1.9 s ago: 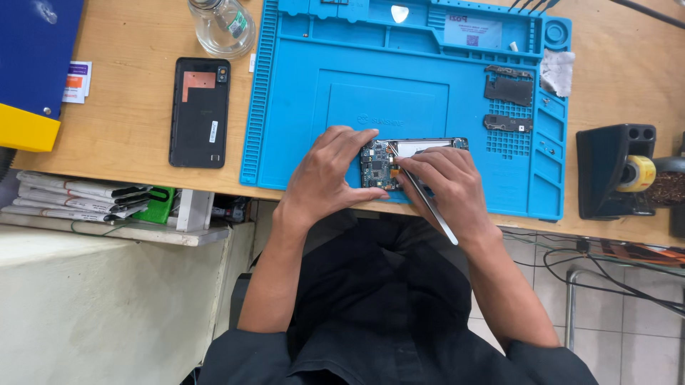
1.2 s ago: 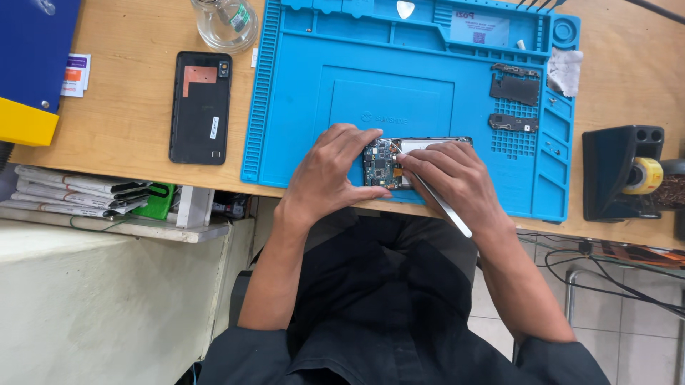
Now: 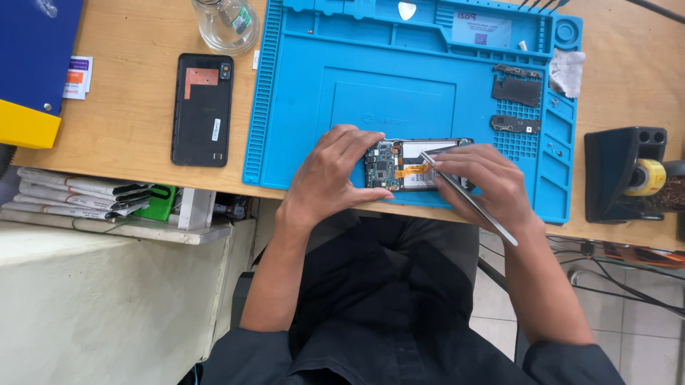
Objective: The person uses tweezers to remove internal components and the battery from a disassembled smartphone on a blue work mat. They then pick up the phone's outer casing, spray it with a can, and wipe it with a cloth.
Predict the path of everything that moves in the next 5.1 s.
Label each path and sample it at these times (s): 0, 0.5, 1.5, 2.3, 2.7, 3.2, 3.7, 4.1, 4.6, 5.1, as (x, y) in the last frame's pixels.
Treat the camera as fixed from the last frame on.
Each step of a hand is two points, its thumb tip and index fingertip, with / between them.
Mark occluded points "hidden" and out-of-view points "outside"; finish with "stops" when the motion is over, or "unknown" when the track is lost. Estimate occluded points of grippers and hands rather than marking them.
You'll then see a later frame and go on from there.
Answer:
metal tweezers: (471, 200) (500, 227) (496, 227) (530, 210) (524, 213) (522, 213) (503, 221) (461, 220) (439, 215) (431, 223)
orange flex cable: (413, 170) (413, 170) (413, 170) (413, 170) (413, 170) (443, 163) (428, 166) stops
left hand: (393, 196)/(385, 135) (388, 187)/(387, 131) (387, 182)/(390, 133) (388, 183)/(391, 134) (387, 183)/(390, 134) (389, 182)/(391, 135) (415, 197)/(428, 150) (394, 189)/(397, 140) (394, 183)/(401, 154) (395, 183)/(400, 164)
right hand: (433, 179)/(432, 170) (474, 200)/(478, 193) (474, 195)/(477, 191) (520, 189)/(469, 169) (515, 190)/(468, 167) (513, 187)/(469, 163) (490, 195)/(447, 167) (468, 197)/(410, 179) (451, 195)/(398, 170) (440, 201)/(399, 171)

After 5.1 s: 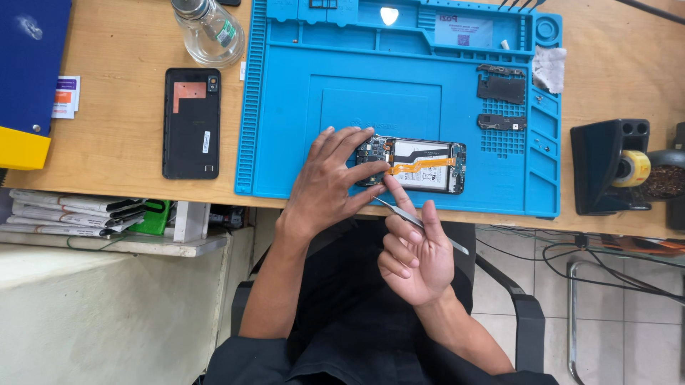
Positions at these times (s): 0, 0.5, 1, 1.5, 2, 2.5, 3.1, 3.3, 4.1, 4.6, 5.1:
metal tweezers: (422, 226) (421, 225) (472, 235) (513, 213) (517, 201) (519, 203) (535, 213) (512, 209) (477, 228) (477, 229) (464, 230)
orange flex cable: (421, 164) (422, 161) (423, 163) (394, 159) (476, 141) (461, 100) (459, 106) (464, 110) (469, 102) stops
left hand: (384, 187)/(388, 168) (384, 188)/(388, 166) (386, 180)/(388, 169) (394, 176)/(392, 177) (472, 97)/(477, 100) (472, 59)/(474, 63) (468, 66)/(465, 69) (471, 73)/(458, 82) (396, 190)/(394, 138) (415, 196)/(419, 152) (443, 194)/(445, 184)
right hand: (430, 203)/(387, 176) (427, 202)/(388, 176) (478, 217)/(439, 199) (466, 185)/(490, 172) (475, 173)/(484, 162) (498, 163)/(497, 155) (553, 184)/(518, 171) (486, 176)/(487, 166) (457, 196)/(462, 187) (456, 196)/(462, 187) (452, 194)/(458, 191)

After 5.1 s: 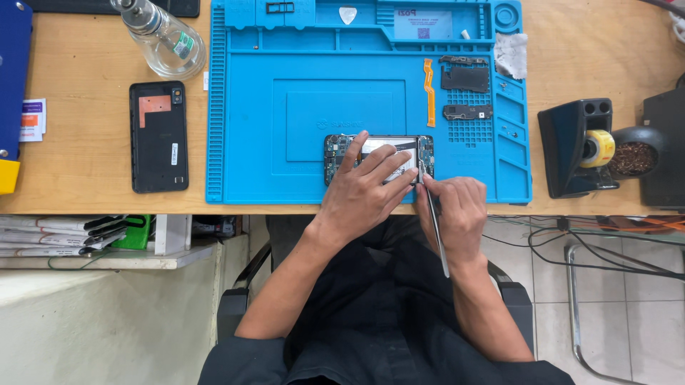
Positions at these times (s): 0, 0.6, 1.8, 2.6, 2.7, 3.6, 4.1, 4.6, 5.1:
metal tweezers: (435, 220) (439, 219) (454, 198) (436, 194) stops
left hand: (411, 186)/(413, 176) (411, 186)/(414, 174) (400, 181)/(399, 161) (405, 181)/(406, 172) stops
right hand: (421, 185)/(426, 182) (425, 178)/(432, 176) (431, 168)/(441, 159) (423, 159)/(426, 154) stops

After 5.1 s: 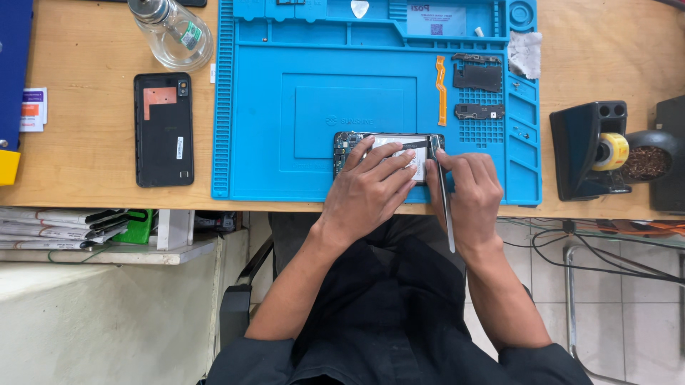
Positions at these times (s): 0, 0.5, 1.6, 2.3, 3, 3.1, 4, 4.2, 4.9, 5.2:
metal tweezers: (444, 199) (469, 202) (474, 148) (464, 144) (476, 141) (477, 142) (445, 200) (445, 199) (439, 194) (435, 191)
right hand: (433, 159)/(438, 158) (440, 168)/(449, 160) (448, 120)/(451, 123) (442, 115)/(443, 121) (449, 108)/(454, 116) (447, 109)/(455, 115) (433, 175)/(436, 162) (434, 174)/(436, 161) (424, 171)/(425, 159) (421, 169)/(419, 157)

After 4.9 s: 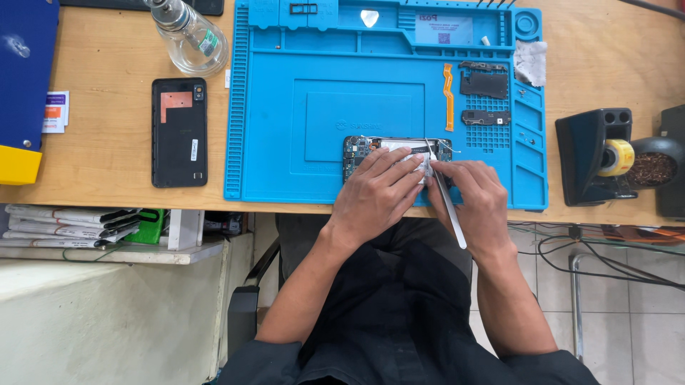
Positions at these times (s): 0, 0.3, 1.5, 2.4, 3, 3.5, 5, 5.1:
metal tweezers: (446, 197) (443, 194) (436, 194) (436, 191) (438, 190) (443, 186) (505, 130) (503, 131)
thin white antenna cable: (415, 139) (414, 137) (405, 138) (406, 138) (406, 136) (402, 124) (473, 79) (473, 80)
left hand: (422, 185)/(424, 175) (421, 185)/(424, 174) (364, 134)/(364, 136) (365, 135)/(363, 135) (365, 135)/(363, 137) (366, 131)/(365, 134) (454, 22)/(456, 12) (439, 37)/(441, 30)
right hand: (431, 175)/(433, 162) (428, 173)/(427, 160) (421, 174)/(423, 167) (419, 170)/(422, 170) (420, 169)/(425, 170) (426, 165)/(429, 166) (472, 106)/(483, 115) (472, 105)/(482, 114)

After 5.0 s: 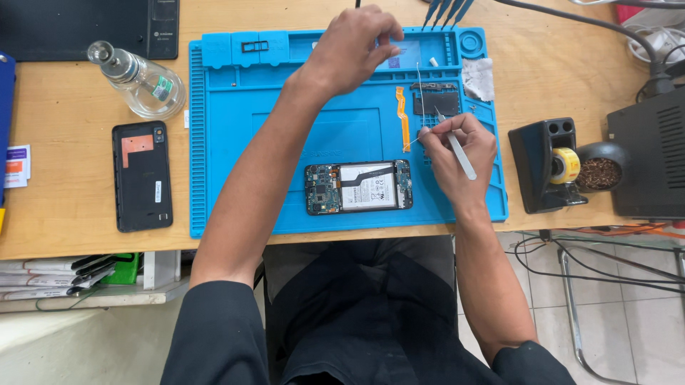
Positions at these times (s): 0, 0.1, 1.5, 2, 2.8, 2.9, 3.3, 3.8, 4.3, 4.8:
metal tweezers: (457, 149) (455, 150) (407, 82) (422, 65) (462, 193) (461, 194) (451, 212) (430, 217) stops
thin white antenna cable: (422, 103) (422, 103) (349, 89) (356, 93) (374, 87) (375, 88) (357, 88) stops
left hand: (399, 49)/(400, 40) (387, 64)/(389, 57) (319, 94)/(318, 86) (320, 88)/(315, 90) (364, 85)/(357, 84) (364, 84)/(357, 84) (349, 87)/(337, 74) (341, 192)/(331, 168) (358, 217)/(341, 167) (356, 215)/(342, 168)
right hand: (424, 127)/(435, 135) (423, 126)/(434, 134) (378, 88)/(386, 84) (383, 67)/(404, 60) (432, 185)/(449, 186) (431, 184)/(446, 183) (449, 209)/(433, 181) (412, 196)/(413, 185) stops

